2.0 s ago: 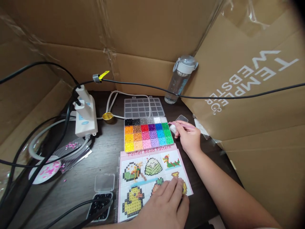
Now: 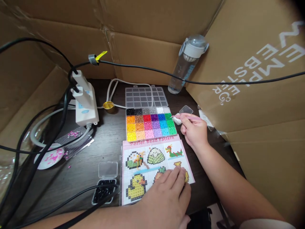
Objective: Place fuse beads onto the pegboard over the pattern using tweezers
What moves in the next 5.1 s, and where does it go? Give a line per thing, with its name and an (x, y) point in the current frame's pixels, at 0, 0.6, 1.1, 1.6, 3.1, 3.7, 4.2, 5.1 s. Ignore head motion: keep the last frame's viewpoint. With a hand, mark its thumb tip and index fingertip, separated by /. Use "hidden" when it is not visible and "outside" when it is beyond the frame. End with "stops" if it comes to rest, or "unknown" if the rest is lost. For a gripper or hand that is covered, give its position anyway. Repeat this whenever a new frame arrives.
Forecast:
pink tweezers: (187, 117) (184, 119) (182, 122) (176, 131) (162, 141) (172, 130) (171, 131) (170, 132)
right hand: (181, 114)/(179, 116) (178, 118)/(176, 120) (175, 120)/(174, 122) (168, 132)/(166, 132) (154, 143)/(153, 143) (167, 130)/(167, 131) (164, 131)/(163, 133) (164, 132)/(164, 133)

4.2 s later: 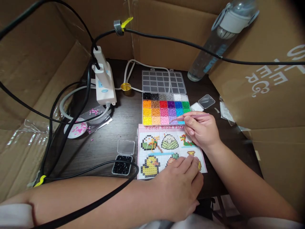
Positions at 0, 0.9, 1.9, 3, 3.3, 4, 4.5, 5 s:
pink tweezers: (191, 116) (189, 118) (187, 121) (190, 116) (189, 116) (187, 124) (177, 130) (170, 134)
right hand: (184, 117)/(182, 118) (183, 117)/(182, 119) (177, 122)/(176, 122) (186, 115)/(184, 117) (184, 116)/(182, 118) (178, 125)/(177, 127) (170, 130)/(168, 130) (161, 137)/(159, 137)

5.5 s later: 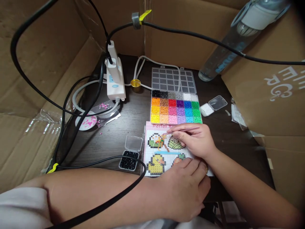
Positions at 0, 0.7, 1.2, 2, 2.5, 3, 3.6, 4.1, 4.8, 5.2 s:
pink tweezers: (181, 131) (180, 133) (177, 134) (176, 134) (177, 133) (195, 123) (207, 117) (209, 113) (195, 101) (209, 103)
left hand: (209, 206)/(206, 178) (209, 206)/(206, 177) (209, 207)/(207, 178) (210, 206)/(207, 179) (209, 205)/(206, 178) (208, 206)/(207, 177) (209, 206)/(207, 176) (207, 206)/(205, 176) (203, 205)/(202, 173) (204, 205)/(204, 173)
right hand: (172, 132)/(170, 131) (171, 134)/(168, 132) (168, 136)/(165, 135) (167, 136)/(164, 134) (167, 135)/(165, 134) (185, 124)/(183, 124) (200, 116)/(195, 120) (204, 110)/(201, 110) (188, 98)/(187, 97) (202, 98)/(200, 97)

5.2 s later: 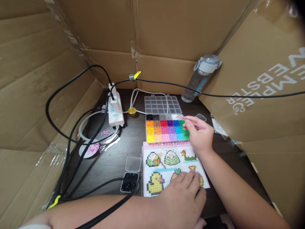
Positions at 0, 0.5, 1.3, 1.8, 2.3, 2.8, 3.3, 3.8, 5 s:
pink tweezers: (192, 123) (182, 126) (175, 127) (175, 126) (172, 124) (169, 124) (177, 125) (177, 125) (184, 139)
left hand: (208, 222)/(202, 187) (207, 223)/(201, 189) (204, 204)/(201, 189) (208, 221)/(201, 189) (208, 223)/(201, 188) (208, 223)/(202, 189) (207, 224)/(201, 189) (208, 224)/(201, 189) (210, 224)/(203, 191)
right hand: (186, 120)/(184, 118) (175, 124)/(173, 124) (169, 125)/(167, 125) (169, 125)/(167, 124) (167, 124)/(164, 122) (162, 123)/(160, 122) (170, 124)/(169, 124) (169, 124)/(168, 123) (173, 140)/(171, 139)

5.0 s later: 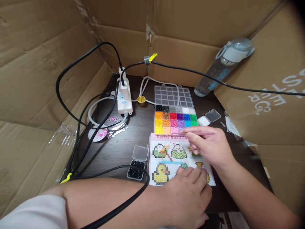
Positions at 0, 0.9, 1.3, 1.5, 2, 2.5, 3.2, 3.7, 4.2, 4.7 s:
pink tweezers: (196, 133) (209, 126) (192, 133) (183, 139) (182, 142) (181, 142) (194, 111) (187, 119) stops
left hand: (213, 217)/(208, 186) (214, 216)/(209, 184) (213, 217)/(209, 185) (213, 216)/(208, 185) (214, 216)/(208, 186) (213, 216)/(208, 185) (208, 205)/(205, 184) (211, 208)/(204, 184) (210, 208)/(204, 184) (207, 201)/(205, 184)
right hand: (184, 132)/(181, 132) (205, 125)/(199, 125) (185, 134)/(182, 133) (176, 140)/(173, 140) (176, 144)/(172, 142) (175, 144)/(172, 143) (187, 109)/(185, 108) (180, 116)/(178, 117) stops

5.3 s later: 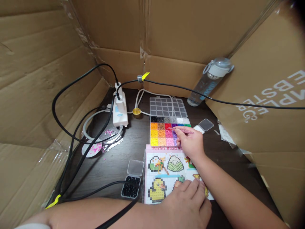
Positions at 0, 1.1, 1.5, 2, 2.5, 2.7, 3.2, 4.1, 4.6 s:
pink tweezers: (180, 130) (183, 129) (183, 130) (182, 129) (193, 133) (186, 153) (182, 156) (184, 150) (183, 129)
left hand: (212, 225)/(206, 200) (209, 211)/(205, 200) (209, 216)/(205, 199) (212, 224)/(205, 199) outside/(208, 199) outside/(208, 201) outside/(211, 200) outside/(208, 199) (209, 216)/(205, 199)
right hand: (175, 128)/(173, 129) (177, 126)/(175, 127) (176, 127)/(175, 128) (176, 127)/(174, 128) (184, 132)/(181, 132) (177, 151)/(175, 152) (173, 156)/(171, 157) (178, 148)/(175, 148) (176, 127)/(175, 126)

